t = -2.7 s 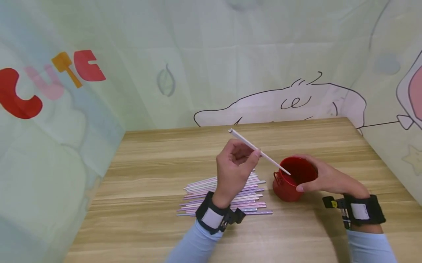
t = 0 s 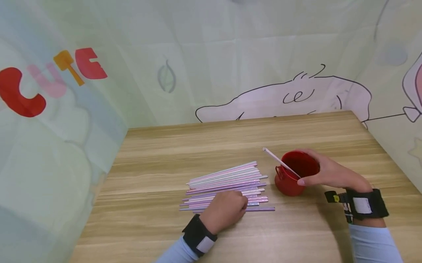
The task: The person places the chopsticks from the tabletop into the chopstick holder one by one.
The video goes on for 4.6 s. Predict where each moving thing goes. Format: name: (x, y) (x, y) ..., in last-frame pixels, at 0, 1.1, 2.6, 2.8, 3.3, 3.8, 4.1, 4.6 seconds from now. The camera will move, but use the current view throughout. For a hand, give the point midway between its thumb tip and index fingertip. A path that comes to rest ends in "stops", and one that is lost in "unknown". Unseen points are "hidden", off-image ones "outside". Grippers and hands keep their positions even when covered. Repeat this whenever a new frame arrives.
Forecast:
purple patterned chopstick: (233, 209) (262, 176) (278, 164) (281, 165) stops
left hand: (235, 206) (254, 176) (267, 162) (266, 162) (254, 168) (235, 199) (227, 206) (223, 203)

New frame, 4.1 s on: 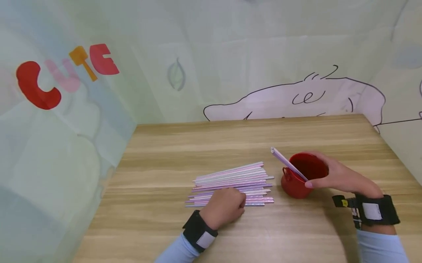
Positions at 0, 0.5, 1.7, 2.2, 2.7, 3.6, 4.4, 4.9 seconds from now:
blue patterned chopstick: (225, 205) (225, 206) (258, 165) (268, 158) (289, 166) stops
left hand: (233, 205) (228, 201) (246, 162) (254, 156) (274, 162) (242, 164) (236, 201) (236, 201)

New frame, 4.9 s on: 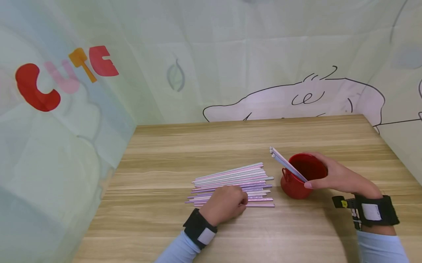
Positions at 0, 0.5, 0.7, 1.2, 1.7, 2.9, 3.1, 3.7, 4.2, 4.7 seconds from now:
pink patterned chopstick: (234, 205) (241, 202) (246, 197) (248, 182) (253, 162) (290, 171) stops
left hand: (236, 202) (241, 198) (244, 193) (241, 176) (239, 158) (275, 168) (275, 168) (252, 178) (240, 194) (235, 198)

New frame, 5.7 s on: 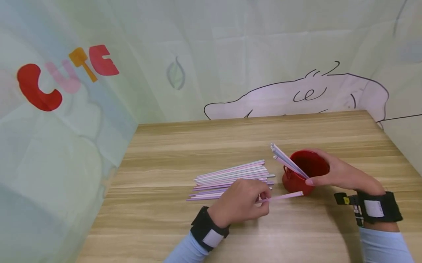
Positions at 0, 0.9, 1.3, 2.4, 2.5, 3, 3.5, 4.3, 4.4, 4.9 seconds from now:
pink patterned chopstick: (261, 200) (258, 163) (276, 166) (291, 170) (291, 170) (291, 170) (291, 170) hidden hidden hidden
purple patterned chopstick: (225, 197) (225, 197) (225, 197) (225, 197) (225, 197) (225, 197) (226, 197) (236, 201) (243, 199) (260, 190)
left hand: (260, 199) (246, 161) (265, 164) (268, 169) (264, 171) (241, 187) (232, 193) (240, 198) (246, 197) (255, 185)

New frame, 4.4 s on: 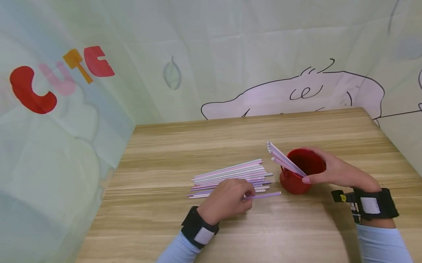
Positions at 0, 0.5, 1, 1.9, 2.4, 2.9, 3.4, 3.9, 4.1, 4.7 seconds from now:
purple patterned chopstick: (241, 199) (257, 189) (253, 163) (279, 163) (291, 171) stops
white patterned chopstick: (227, 194) (227, 194) (227, 194) (227, 194) (227, 194) (227, 194) (227, 194) (226, 194) (227, 198) (247, 172)
left hand: (244, 197) (252, 184) (238, 159) (268, 163) (272, 168) (248, 170) (237, 186) (230, 193) (231, 194) (240, 169)

